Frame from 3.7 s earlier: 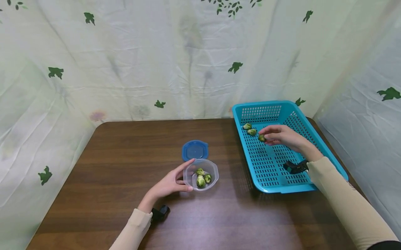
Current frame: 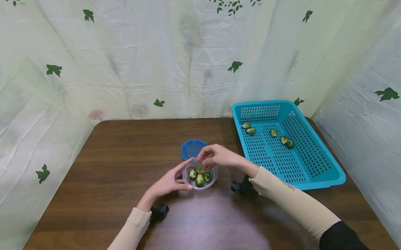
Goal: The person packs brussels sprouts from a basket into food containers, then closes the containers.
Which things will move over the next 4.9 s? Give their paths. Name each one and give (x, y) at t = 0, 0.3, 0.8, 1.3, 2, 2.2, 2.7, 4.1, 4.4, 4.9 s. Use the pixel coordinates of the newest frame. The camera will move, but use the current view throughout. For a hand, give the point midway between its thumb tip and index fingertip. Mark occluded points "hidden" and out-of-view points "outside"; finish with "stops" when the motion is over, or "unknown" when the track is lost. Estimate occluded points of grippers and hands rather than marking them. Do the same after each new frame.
right hand: (195, 162) (203, 154) (222, 140) (240, 129) (247, 125) (248, 124) (248, 125) (246, 128) (248, 127) (249, 126)

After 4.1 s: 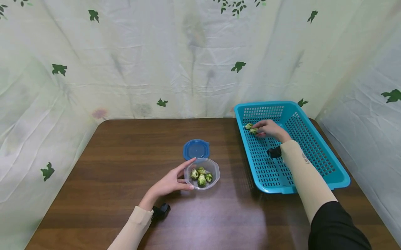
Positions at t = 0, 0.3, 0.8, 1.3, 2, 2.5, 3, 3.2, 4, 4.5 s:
green brussels sprout: (254, 131) (256, 129) (257, 129) (258, 131) (253, 134) (239, 142) (223, 153) (217, 157) (201, 170) (198, 173)
right hand: (249, 129) (251, 127) (252, 127) (254, 127) (248, 131) (234, 139) (218, 151) (211, 155) (195, 168) (191, 173)

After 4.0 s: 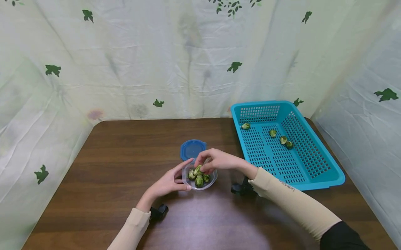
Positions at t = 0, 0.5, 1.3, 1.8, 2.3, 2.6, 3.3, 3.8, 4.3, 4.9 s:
right hand: (192, 168) (188, 173) (196, 163) (207, 151) (218, 142) (225, 136) (243, 122) (245, 119) (244, 120) (243, 123)

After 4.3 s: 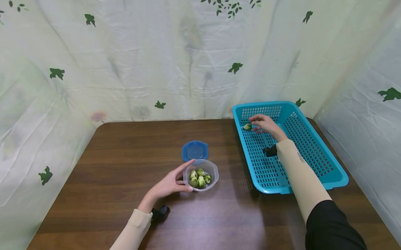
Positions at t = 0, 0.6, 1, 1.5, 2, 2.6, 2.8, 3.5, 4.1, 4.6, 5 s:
green brussels sprout: (247, 127) (247, 127) (247, 127) (247, 128) (247, 126) (250, 125) (251, 125) (247, 129) (236, 138) (222, 147) (212, 157)
right hand: (245, 121) (245, 124) (243, 125) (244, 127) (243, 124) (247, 123) (248, 123) (244, 126) (232, 135) (218, 144) (208, 154)

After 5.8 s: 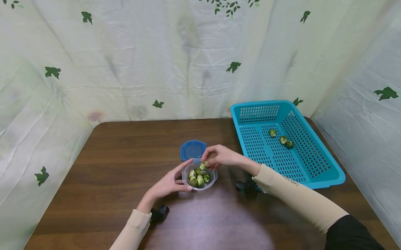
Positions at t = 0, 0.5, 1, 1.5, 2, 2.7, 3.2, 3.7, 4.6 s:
right hand: (198, 163) (198, 165) (200, 163) (207, 154) (223, 142) (241, 131) (251, 127) (258, 127) (264, 126)

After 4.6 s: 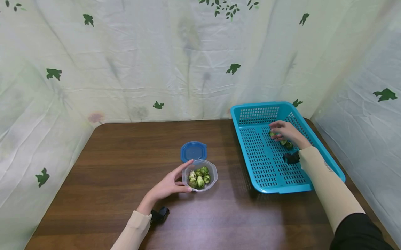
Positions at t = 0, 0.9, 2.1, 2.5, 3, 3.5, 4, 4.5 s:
green brussels sprout: (273, 134) (273, 134) (268, 139) (267, 139) (265, 137) (258, 136) (255, 135) (245, 135)
right hand: (264, 127) (266, 130) (262, 136) (261, 137) (258, 134) (250, 133) (247, 131) (238, 132)

